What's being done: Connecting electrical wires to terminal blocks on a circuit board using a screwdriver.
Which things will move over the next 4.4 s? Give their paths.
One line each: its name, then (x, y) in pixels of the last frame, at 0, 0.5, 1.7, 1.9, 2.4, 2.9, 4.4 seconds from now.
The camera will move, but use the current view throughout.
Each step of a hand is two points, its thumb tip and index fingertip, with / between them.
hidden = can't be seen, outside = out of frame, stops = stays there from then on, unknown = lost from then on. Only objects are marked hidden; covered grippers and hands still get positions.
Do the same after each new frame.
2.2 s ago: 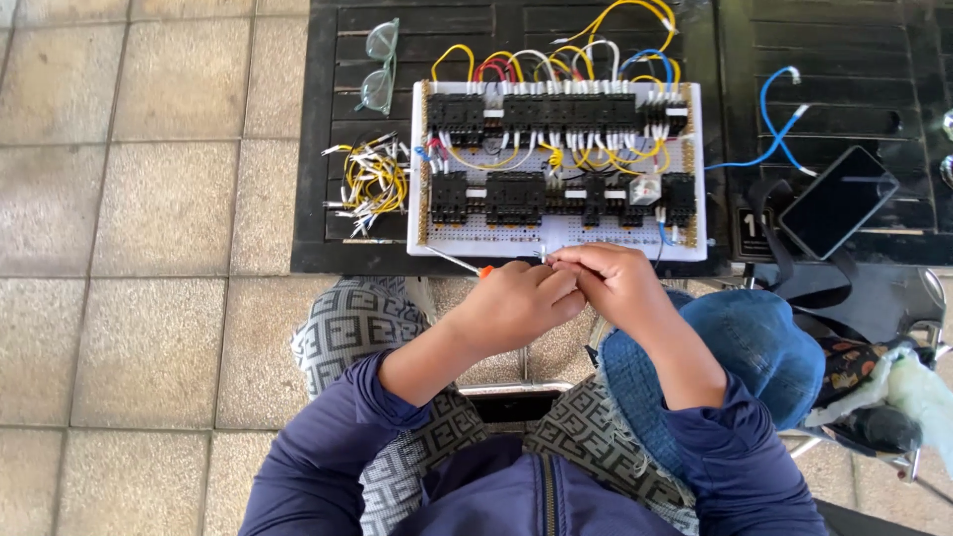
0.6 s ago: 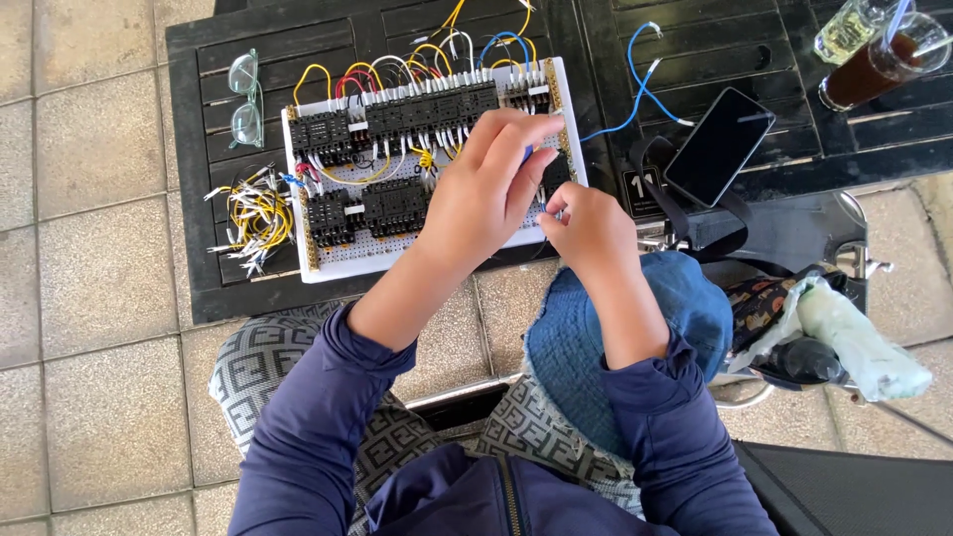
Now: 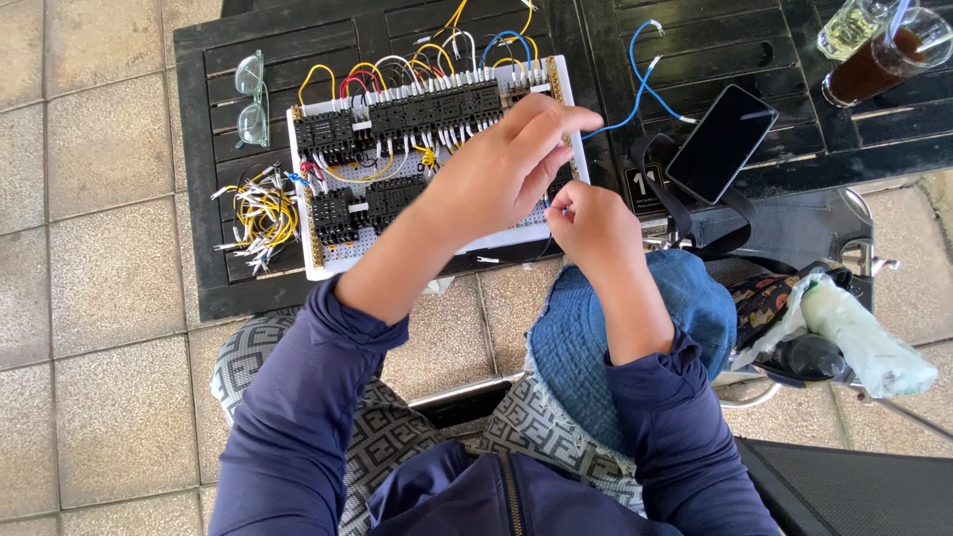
short dark blue wire: (532, 255) (531, 243) (556, 229) (554, 229) (549, 224) (561, 248) (553, 302)
left hand: (559, 148)/(591, 123) (555, 145)/(583, 131) (587, 136)/(575, 126) (577, 149)/(583, 117) (615, 137)/(572, 106) (579, 143)/(566, 138) (642, 150)/(615, 144)
right hand: (557, 213)/(557, 219) (554, 214)/(558, 228) (560, 245)/(552, 219) (561, 241)/(556, 224) (558, 230)/(555, 229) (566, 252)/(559, 252) (545, 288)/(542, 286)

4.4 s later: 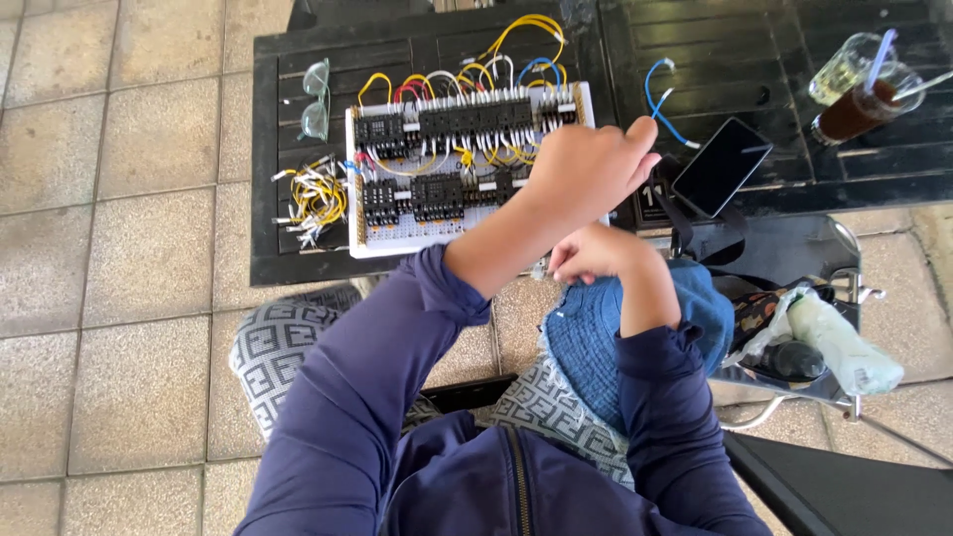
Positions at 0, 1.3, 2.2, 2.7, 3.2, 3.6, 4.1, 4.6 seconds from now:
orange and blue screwdriver: hidden (206, 215) (234, 194) (288, 196) (308, 116) (309, 94) (334, 130) (353, 159)
short dark blue wire: (566, 290) (317, 183) (302, 166) hidden hidden hidden hidden hidden
left hand: (651, 154)/(629, 148) (173, 241)/(206, 231) (199, 219)/(232, 209) (251, 204)/(256, 193) (302, 102)/(287, 90) (321, 94)/(324, 60) (373, 86)/(339, 90) (350, 91)/(335, 55)
right hand: (559, 280)/(556, 280) (324, 192)/(324, 187) (312, 175)/(306, 168) (403, 150)/(398, 146) (374, 161)/(366, 152) (360, 169)/(370, 156) (359, 168)/(371, 168) (362, 167)/(373, 168)

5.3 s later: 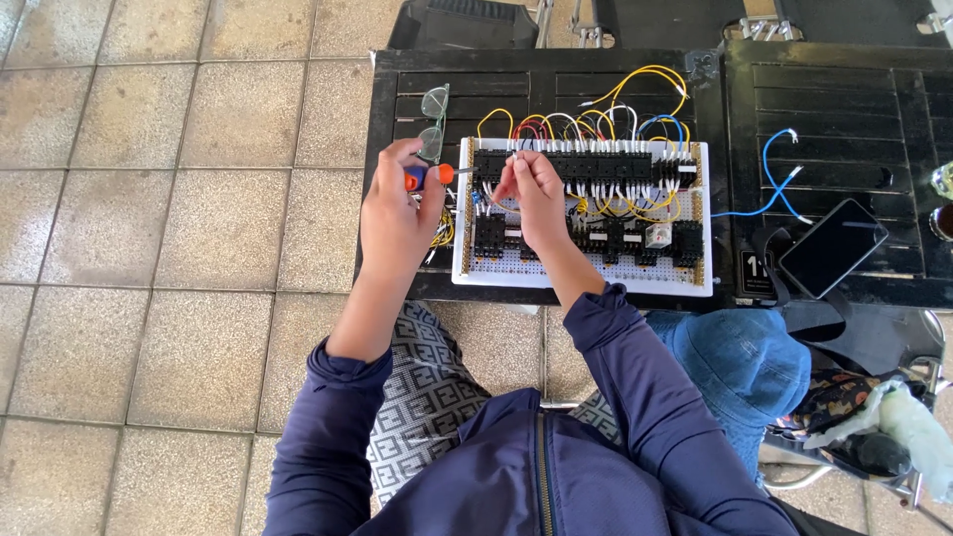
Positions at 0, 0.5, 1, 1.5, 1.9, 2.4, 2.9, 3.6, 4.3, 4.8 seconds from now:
orange and blue screwdriver: (436, 176) (452, 197) (468, 202) (483, 207) (496, 211) (437, 220) (379, 229) (414, 210) (458, 156) (461, 155)
short red wire: (511, 161) (481, 178) hidden hidden hidden hidden (477, 170) hidden hidden hidden
left hand: (428, 171)/(414, 144) (456, 192)/(447, 167) (501, 195)/(514, 161) (501, 201)/(501, 174) (505, 203)/(504, 157) (506, 199)/(497, 184) (332, 220)/(338, 225) (386, 187)/(379, 192) (466, 145)/(456, 148) (463, 143)/(458, 149)
right hand: (520, 162)/(509, 166) (484, 185)/(486, 177) (485, 188)/(481, 176) (489, 192)/(487, 182) (495, 189)/(486, 185) (493, 197)/(495, 190) (470, 192)/(469, 188) (475, 205)/(475, 203) (487, 205)/(479, 203) (489, 201)/(481, 199)

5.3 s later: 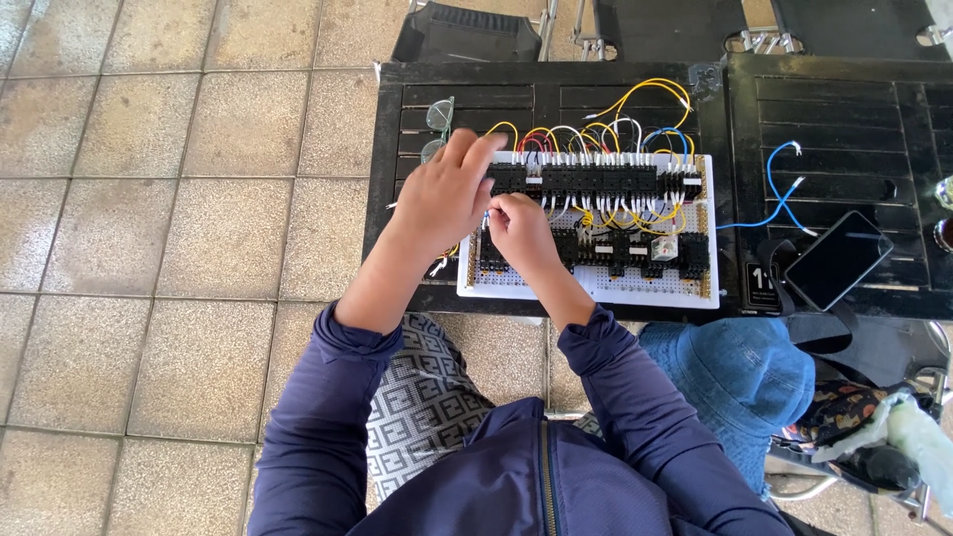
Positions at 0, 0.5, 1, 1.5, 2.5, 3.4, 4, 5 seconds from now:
orange and blue screwdriver: (479, 192) (489, 213) (486, 214) (445, 226) hidden hidden (478, 207) (493, 277)
short light blue wire: (487, 217) (486, 219) (485, 221) (483, 221) (486, 189) (499, 197) (498, 191) (519, 248)
left hand: (485, 185)/(499, 144) (492, 159)/(482, 107) (487, 160)/(483, 123) (437, 219)/(431, 201) (469, 216)/(474, 203) (483, 211)/(502, 170) (482, 211)/(470, 157) (518, 260)/(510, 255)
right hand: (493, 212)/(488, 210) (493, 215)/(503, 220) (494, 216)/(488, 212) (486, 215)/(478, 215) (470, 198)/(481, 153) (484, 205)/(491, 147) (485, 193)/(491, 146) (528, 244)/(515, 195)

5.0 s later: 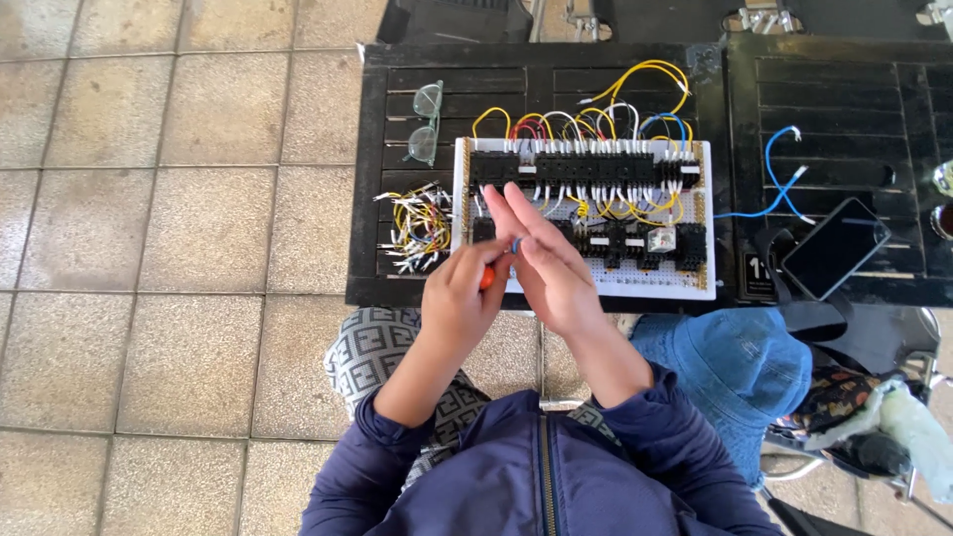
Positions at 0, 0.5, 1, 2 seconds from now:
orange and blue screwdriver: (487, 277) (463, 286) (532, 344) (481, 391)
short light blue wire: (514, 247) (566, 303) (573, 318) (549, 385)
left hand: (513, 258)/(504, 254) (547, 303)/(554, 306) (561, 331)/(560, 353) (520, 428)/(517, 416)
right hand: (524, 243)/(510, 191) (573, 302)/(552, 295) (578, 301)/(575, 303) (564, 350)/(584, 376)

